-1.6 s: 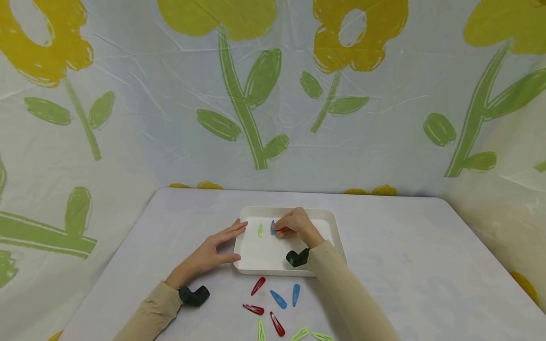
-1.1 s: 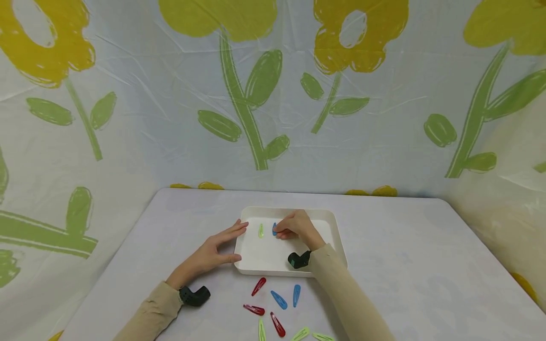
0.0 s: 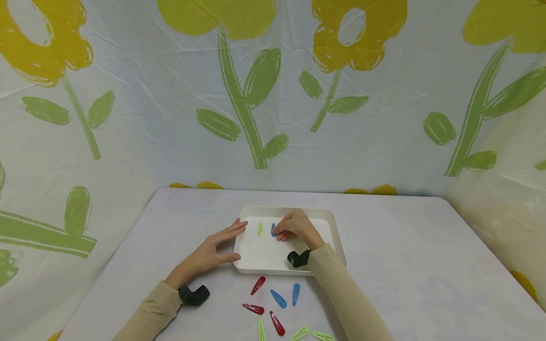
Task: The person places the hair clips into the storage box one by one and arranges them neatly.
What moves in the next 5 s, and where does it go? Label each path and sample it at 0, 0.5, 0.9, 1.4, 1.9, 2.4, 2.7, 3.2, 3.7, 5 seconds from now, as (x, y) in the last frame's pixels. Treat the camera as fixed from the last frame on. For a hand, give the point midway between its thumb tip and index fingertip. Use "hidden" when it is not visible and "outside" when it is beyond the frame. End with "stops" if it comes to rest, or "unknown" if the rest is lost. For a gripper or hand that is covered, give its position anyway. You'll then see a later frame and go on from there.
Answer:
right hand: (275, 233) (275, 231) (276, 232) (276, 232) (277, 230) (277, 224) (276, 221) (277, 225) (276, 250) (280, 299)

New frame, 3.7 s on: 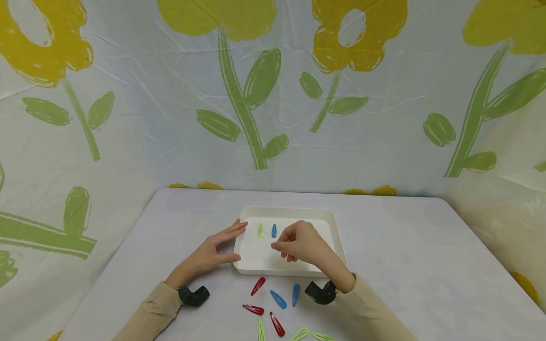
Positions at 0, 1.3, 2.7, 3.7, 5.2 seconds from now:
blue hair clip: (279, 299) (279, 299) (276, 295) (274, 301) (272, 285)
right hand: (276, 251) (280, 300) (275, 304) (272, 303) (273, 287)

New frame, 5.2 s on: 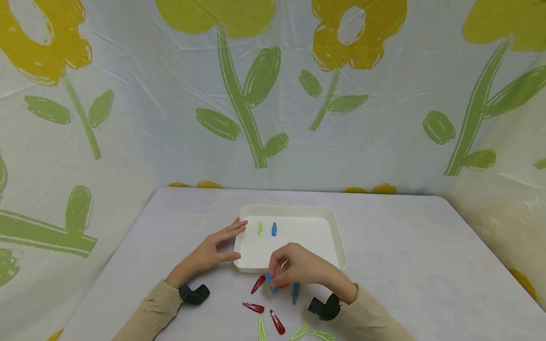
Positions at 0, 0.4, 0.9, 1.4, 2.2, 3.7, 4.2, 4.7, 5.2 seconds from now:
blue hair clip: (271, 282) (271, 274) (272, 264) (275, 253) (282, 232) (295, 219) (295, 221) (292, 221) (288, 223)
right hand: (273, 285) (272, 276) (273, 266) (276, 255) (283, 233) (298, 220) (297, 221) (294, 221) (291, 224)

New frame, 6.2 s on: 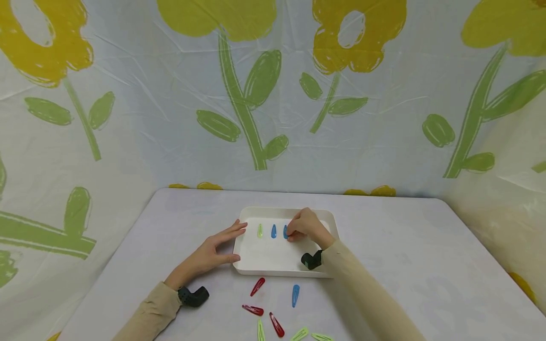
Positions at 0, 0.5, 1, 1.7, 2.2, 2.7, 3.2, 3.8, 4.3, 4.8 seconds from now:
right hand: (288, 234) (288, 234) (289, 234) (291, 225) (289, 231) (290, 260) (295, 286) (297, 301) (294, 304) (292, 305)

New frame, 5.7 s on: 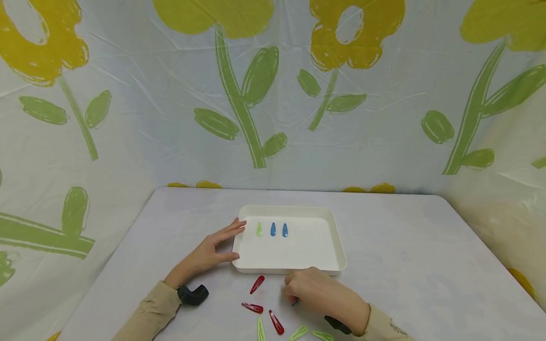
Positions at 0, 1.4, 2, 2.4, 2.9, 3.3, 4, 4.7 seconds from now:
blue hair clip: (295, 300) (295, 303) (293, 299) (292, 294) (291, 287) (291, 279) (294, 265) (298, 245)
right hand: (295, 305) (294, 307) (296, 302) (295, 298) (295, 292) (294, 284) (295, 268) (300, 248)

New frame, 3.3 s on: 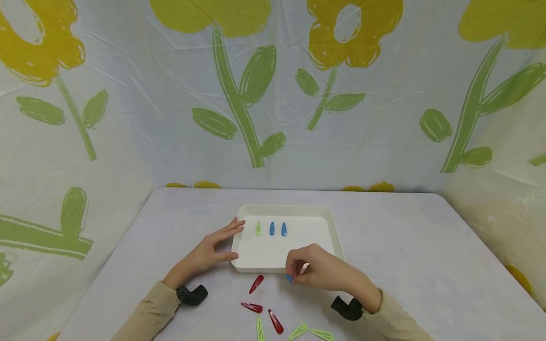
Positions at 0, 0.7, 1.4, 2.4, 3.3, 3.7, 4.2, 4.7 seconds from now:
blue hair clip: (290, 278) (292, 264) (296, 244) (298, 213) (296, 209) (295, 212) (294, 219) (296, 222)
right hand: (292, 283) (294, 267) (299, 247) (301, 215) (298, 208) (298, 210) (297, 216) (298, 220)

